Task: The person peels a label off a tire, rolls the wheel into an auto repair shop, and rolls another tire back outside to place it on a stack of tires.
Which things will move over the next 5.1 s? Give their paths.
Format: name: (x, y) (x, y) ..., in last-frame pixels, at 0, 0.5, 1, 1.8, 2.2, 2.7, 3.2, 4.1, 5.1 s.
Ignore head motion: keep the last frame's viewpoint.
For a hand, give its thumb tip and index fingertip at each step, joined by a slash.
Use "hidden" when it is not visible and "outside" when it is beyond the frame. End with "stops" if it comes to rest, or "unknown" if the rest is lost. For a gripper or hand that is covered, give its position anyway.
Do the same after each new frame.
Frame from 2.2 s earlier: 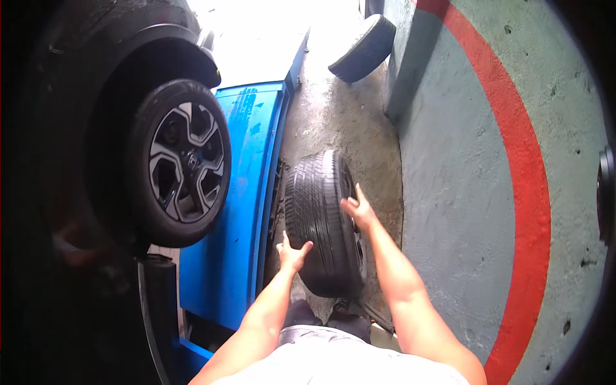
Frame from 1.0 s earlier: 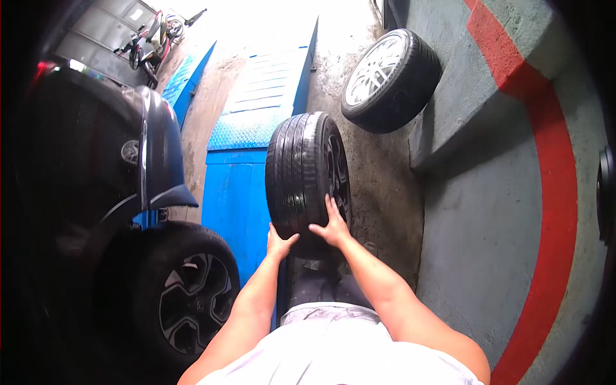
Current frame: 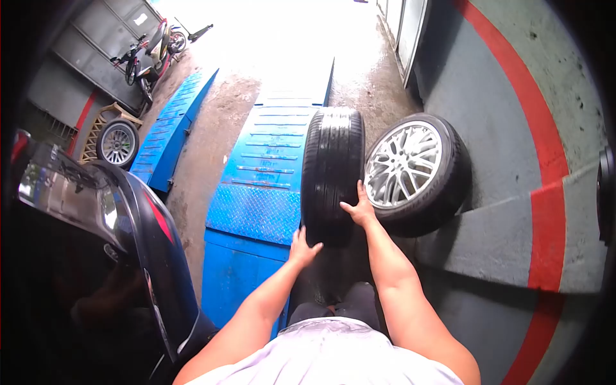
black tire with black and silver alloy rim: (333, 176) (348, 103) (351, 51) (367, 17) (371, 9) outside outside outside outside
left hand: (321, 246)/(302, 227) (277, 225)/(269, 221) (274, 173)/(269, 179) (300, 64)/(294, 71) (297, 47)/(290, 54) (292, 7)/(288, 11) outside outside outside
right hand: (340, 207)/(362, 180) (360, 101)/(376, 87) (353, 67)/(374, 53) (373, 17)/(386, 11) (379, 4)/(393, 4) outside outside outside outside

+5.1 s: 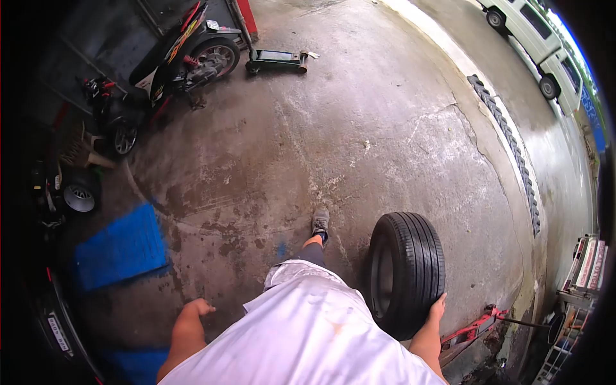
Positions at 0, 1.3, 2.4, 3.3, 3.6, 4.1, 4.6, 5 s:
black tire with black and silver alloy rim: (406, 274) (402, 47) outside outside outside outside outside outside
left hand: (216, 304)/(211, 302) (285, 50)/(279, 55) outside outside outside outside outside outside
right hand: (444, 292)/(440, 298) (427, 42)/(429, 56) outside outside outside outside outside outside

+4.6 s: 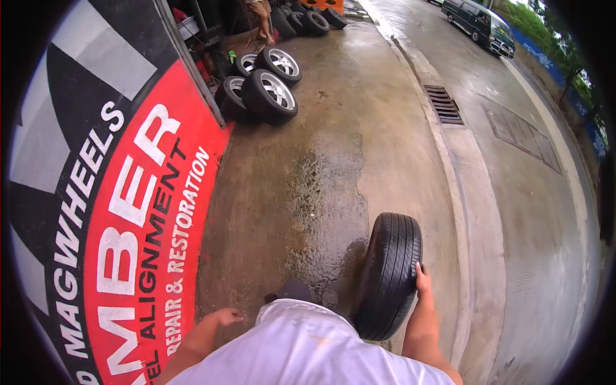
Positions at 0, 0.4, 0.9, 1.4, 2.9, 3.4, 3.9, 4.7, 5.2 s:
black tire with black and silver alloy rim: (389, 275) (390, 197) (393, 136) (387, 93) (387, 44) (377, 32) (369, 28) (354, 20) (352, 15)
left hand: (243, 320)/(240, 317) (248, 238)/(247, 239) (312, 64)/(311, 63) (291, 97)/(287, 101) (356, 27)/(356, 28) (373, 27)/(369, 31) (369, 23)/(364, 24) (357, 12)/(350, 13) (348, 6)/(345, 7)
right hand: (415, 265)/(421, 267) (401, 186)/(419, 194) (408, 117)/(416, 130) (398, 72)/(405, 80) (389, 32)/(397, 33) (378, 22)/(383, 21) (368, 16)/(371, 16) (361, 12)/(364, 13) (353, 7)/(358, 8)

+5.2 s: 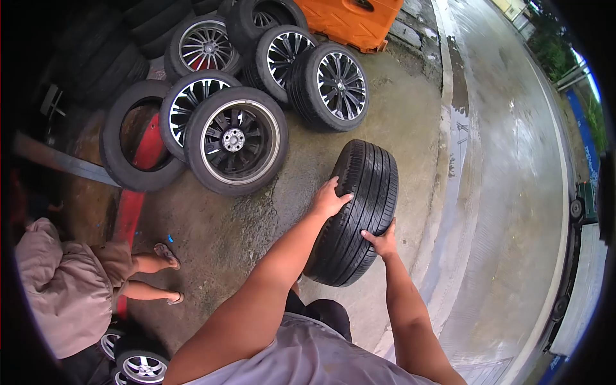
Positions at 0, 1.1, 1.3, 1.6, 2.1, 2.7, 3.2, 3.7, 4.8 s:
black tire with black and silver alloy rim: (351, 213) (381, 111) (382, 94) (382, 85) (373, 80) (372, 88) (373, 93) (362, 97) (362, 97)
left hand: (349, 200)/(332, 180) (374, 101)/(357, 89) (378, 69)/(363, 63) (376, 62)/(364, 54) (374, 52)/(359, 50) (400, 152)/(390, 162) (412, 182)/(401, 189) (419, 275)/(418, 278) (390, 346)/(393, 342)
right hand: (363, 234)/(396, 217) (391, 105)/(413, 94) (392, 71)/(405, 79) (390, 52)/(397, 65) (372, 40)/(386, 52) (432, 115)/(432, 115) (370, 81)/(366, 79) (393, 151)/(388, 150) outside/(282, 384)

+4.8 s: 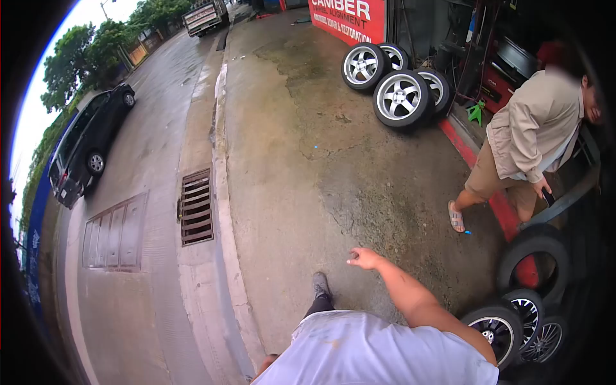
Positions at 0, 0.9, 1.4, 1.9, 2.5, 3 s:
left hand: (282, 348)/(278, 348) (283, 142)/(283, 144) (243, 139)/(243, 143) (236, 71)/(237, 73) (218, 96)/(217, 103) (215, 74)/(214, 79)
right hand: (350, 262)/(353, 252) (340, 153)/(348, 157) (332, 137)/(339, 143) (286, 95)/(291, 98) (259, 70)/(263, 72) (253, 56)/(255, 57)

